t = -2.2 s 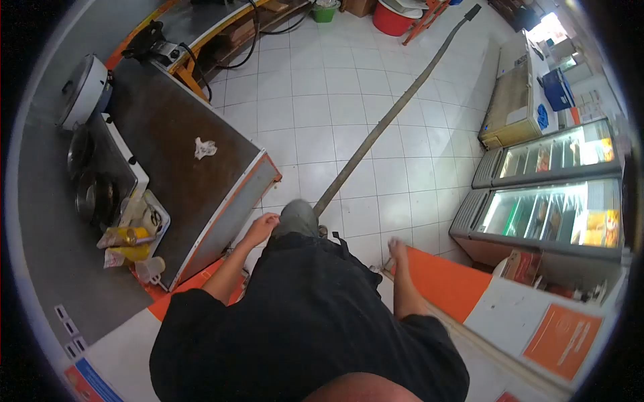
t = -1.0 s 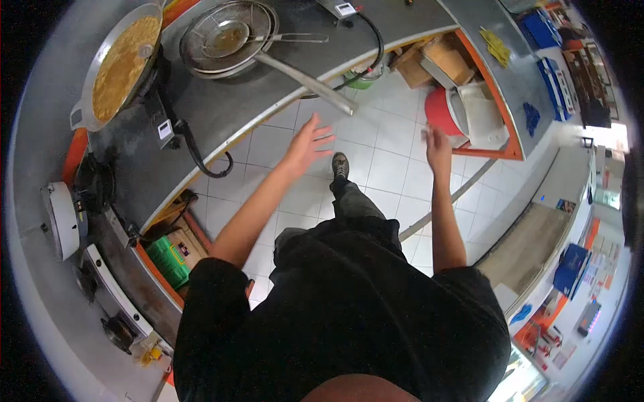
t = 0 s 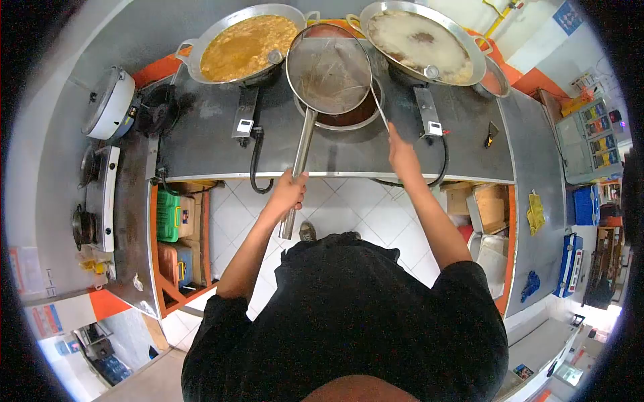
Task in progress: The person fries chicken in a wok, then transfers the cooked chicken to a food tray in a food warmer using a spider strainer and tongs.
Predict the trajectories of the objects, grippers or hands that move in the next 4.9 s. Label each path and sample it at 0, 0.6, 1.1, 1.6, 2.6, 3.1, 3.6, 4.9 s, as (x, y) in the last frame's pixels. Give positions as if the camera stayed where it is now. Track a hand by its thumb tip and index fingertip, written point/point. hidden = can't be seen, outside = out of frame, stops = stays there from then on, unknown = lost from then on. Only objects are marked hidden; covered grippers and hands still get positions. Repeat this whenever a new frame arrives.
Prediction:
large spider strainer with thick steel handle: (326, 80) (337, 85) (336, 86) (254, 4) (250, 57) (261, 57) (260, 54) (264, 44)
small mesh skimmer with wire handle: (347, 70) (370, 83) (382, 71) outside (236, 1) (205, 9) outside outside
batch of fried chicken pieces: (252, 47) (252, 47) (252, 47) (252, 47) (252, 47) (250, 45) (252, 41) (254, 34)
left hand: (309, 173)/(304, 178) (319, 174)/(310, 178) (311, 177)/(313, 184) (185, 81)/(189, 88) (176, 78)/(178, 83) (180, 79)/(183, 85) (186, 73)/(190, 76) (193, 67)/(198, 72)
right hand: (392, 140)/(390, 126) (390, 157)/(391, 144) (403, 161)/(402, 150) (375, 100)/(379, 86) (297, 34)/(298, 27) (263, 26)/(264, 22) (283, 23)/(286, 16) (282, 30)/(287, 22)

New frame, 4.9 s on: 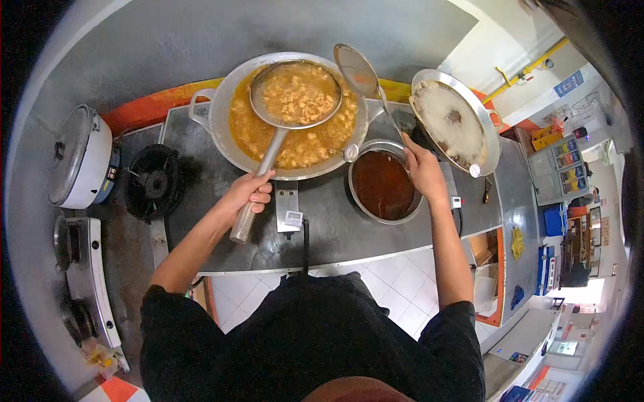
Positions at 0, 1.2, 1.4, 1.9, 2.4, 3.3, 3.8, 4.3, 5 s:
large spider strainer with thick steel handle: (293, 104) (262, 110) (272, 124) (299, 131) (324, 134) (436, 184) (416, 194) (477, 216) (409, 212)
small mesh skimmer with wire handle: (357, 71) (366, 87) (369, 84) (369, 86) (382, 88) (482, 149) (498, 169) (511, 174) (427, 112)
batch of fried chicken pieces: (298, 98) (261, 105) (268, 117) (303, 126) (319, 118) (367, 119) (346, 139) (422, 149) (395, 189)
left hand: (270, 172)/(273, 176) (188, 182)/(194, 173) (196, 197)/(204, 188) (222, 200)/(234, 194) (268, 207)/(281, 201) (394, 244)/(404, 236) (391, 239)/(396, 234) (434, 300)/(431, 280) (381, 295)/(378, 279)
right hand: (408, 151)/(406, 136) (413, 161)/(412, 147) (415, 162)/(413, 149) (414, 165)/(412, 152) (422, 169)/(420, 156) (488, 212)/(480, 199) (499, 226)/(494, 213) (512, 234)/(508, 219) (464, 188)/(458, 174)

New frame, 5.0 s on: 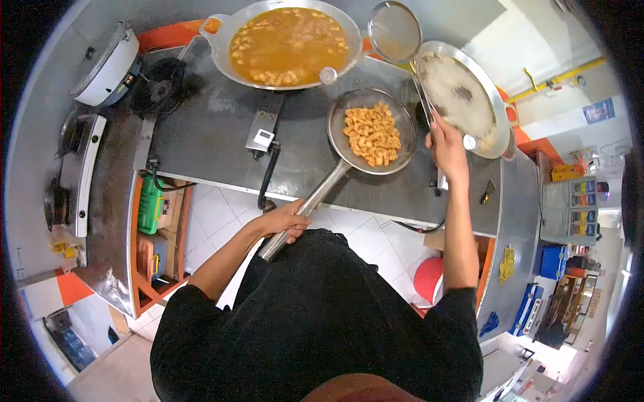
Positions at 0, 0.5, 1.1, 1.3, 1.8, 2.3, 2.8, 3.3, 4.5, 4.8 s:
large spider strainer with thick steel handle: (366, 140) (346, 124) (339, 124) (341, 125) (349, 126) (356, 130) (371, 136) (363, 133) (335, 120) (335, 121)
small mesh skimmer with wire handle: (394, 33) (318, 27) (258, 17) (240, 33) (219, 38) (327, 39) (412, 112) (402, 122) (275, 45) (279, 50)
batch of fried chicken pieces: (372, 134) (352, 119) (338, 126) (346, 119) (355, 122) (362, 128) (378, 129) (371, 129) (339, 113) (340, 115)
left hand: (310, 223)/(316, 209) (288, 198)/(297, 189) (275, 195)/(290, 185) (279, 197)/(290, 187) (280, 200)/(293, 188) (285, 203)/(296, 191) (298, 209)/(306, 195) (294, 209)/(304, 194) (271, 187)/(286, 178) (272, 189)/(287, 178)
right hand: (435, 124)/(431, 111) (349, 57)/(344, 61) (284, 44)/(281, 47) (270, 61)/(267, 64) (247, 68)/(245, 69) (377, 109)/(366, 103) (422, 194)/(425, 180) (422, 202)/(425, 187) (336, 62)/(333, 59) (336, 76)/(335, 69)

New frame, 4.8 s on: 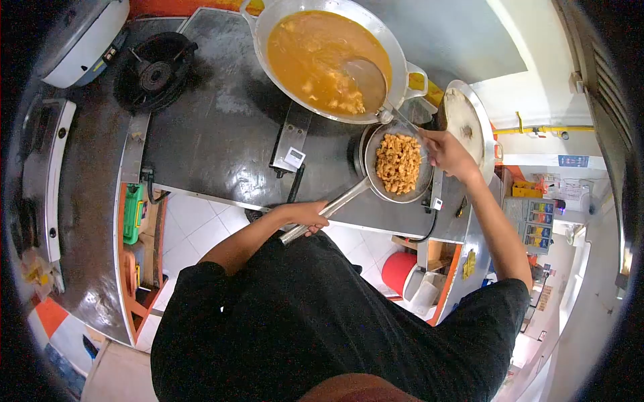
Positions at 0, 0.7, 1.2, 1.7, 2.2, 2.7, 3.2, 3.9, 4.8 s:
large spider strainer with thick steel handle: (392, 168) (398, 164) (402, 168) (403, 171) (408, 177) (411, 186) (405, 179) (390, 166) (395, 159)
small mesh skimmer with wire handle: (363, 84) (314, 61) (307, 22) (347, 39) (453, 145) (435, 170) (447, 84) (357, 62) (315, 24)
batch of fried chicken pieces: (399, 163) (404, 159) (408, 163) (412, 167) (415, 177) (417, 184) (412, 175) (395, 161) (401, 155)
left hand: (326, 228)/(334, 212) (328, 228)/(338, 213) (330, 228)/(338, 214) (330, 230)/(337, 216) (335, 235)/(340, 221) (343, 239)/(346, 226) (337, 234)/(342, 221) (325, 217)/(332, 207) (319, 217)/(328, 207)
right hand: (428, 146)/(420, 132) (344, 117)/(334, 113) (322, 70)/(315, 66) (372, 110)/(360, 99) (448, 218)/(446, 206) (437, 231)/(439, 220) (456, 157)/(456, 144) (387, 100)/(380, 96) (333, 64)/(330, 64)

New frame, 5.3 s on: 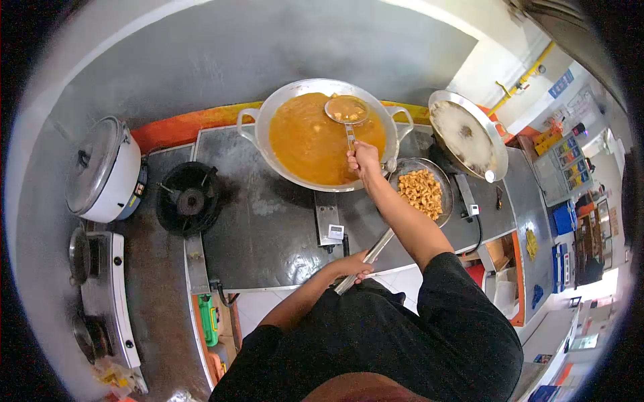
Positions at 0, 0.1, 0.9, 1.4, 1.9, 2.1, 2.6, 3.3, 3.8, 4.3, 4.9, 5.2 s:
large spider strainer with thick steel handle: (418, 199) (419, 198) (429, 207) (431, 208) (429, 207) (427, 206) (416, 206) (404, 206) (406, 196) (409, 200) (418, 201) (422, 204)
small mesh skimmer with wire handle: (346, 111) (346, 107) (385, 135) (460, 158) (449, 173) (442, 176) (386, 116) (336, 144) (287, 143) (290, 132) (351, 142) (435, 145)
batch of fried chicken pieces: (421, 193) (422, 192) (427, 210) (435, 202) (435, 202) (433, 202) (421, 200) (407, 201) (411, 191) (412, 194) (423, 190) (427, 199)
left hand: (374, 270)/(377, 260) (373, 271)/(377, 260) (383, 276)/(384, 265) (386, 276)/(386, 263) (384, 274)/(383, 258) (384, 276)/(383, 260) (376, 275)/(378, 263) (368, 269)/(369, 261) (368, 265)/(367, 258) (366, 268)/(373, 254) (371, 271)/(373, 260) (378, 271)/(378, 261)
right hand: (356, 143)/(351, 143) (359, 141)/(354, 138) (425, 177)/(414, 172) (489, 210)/(486, 197) (476, 228)/(473, 213) (472, 229)/(469, 214) (436, 160)/(430, 151) (380, 166)/(372, 165) (346, 180)/(339, 175) (348, 179)/(340, 173) (406, 199)/(395, 193) (478, 207)/(469, 199)

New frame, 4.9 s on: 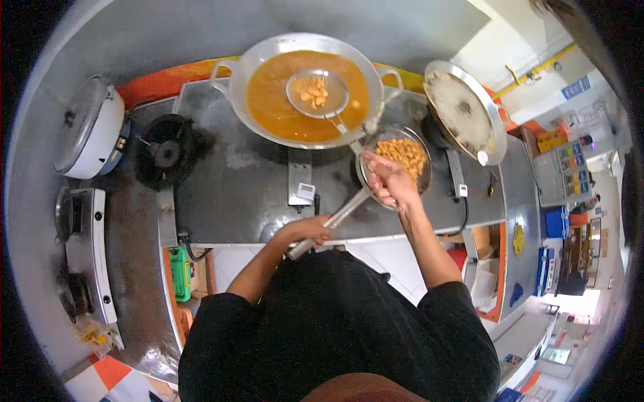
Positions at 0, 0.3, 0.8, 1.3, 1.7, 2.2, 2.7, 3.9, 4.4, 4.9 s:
large spider strainer with thick steel handle: (394, 169) (399, 173) (409, 178) (405, 177) (396, 175) (380, 171) (377, 168) (380, 169) (389, 164) (399, 170)
small mesh skimmer with wire handle: (318, 94) (418, 108) (429, 139) (425, 141) (385, 73) (330, 103) (249, 87) (320, 97) (272, 63) (294, 63)
batch of fried chicken pieces: (401, 158) (406, 168) (416, 172) (412, 172) (402, 168) (384, 163) (382, 157) (381, 166) (392, 159) (409, 161)
left hand: (333, 238)/(338, 226) (341, 239)/(343, 228) (346, 238)/(349, 228) (343, 239)/(346, 228) (341, 238)/(342, 230) (336, 238)/(341, 229) (333, 236)/(338, 228) (335, 237)/(341, 227) (337, 238)/(341, 229) (345, 244)/(349, 235)
right hand: (375, 163)/(364, 155) (461, 186)/(452, 176) (461, 196)/(457, 182) (460, 200)/(457, 185) (437, 135)/(432, 121) (366, 111)/(355, 107) (307, 123)/(301, 120) (351, 112)/(344, 109) (297, 101)/(293, 97) (337, 111)/(329, 105)

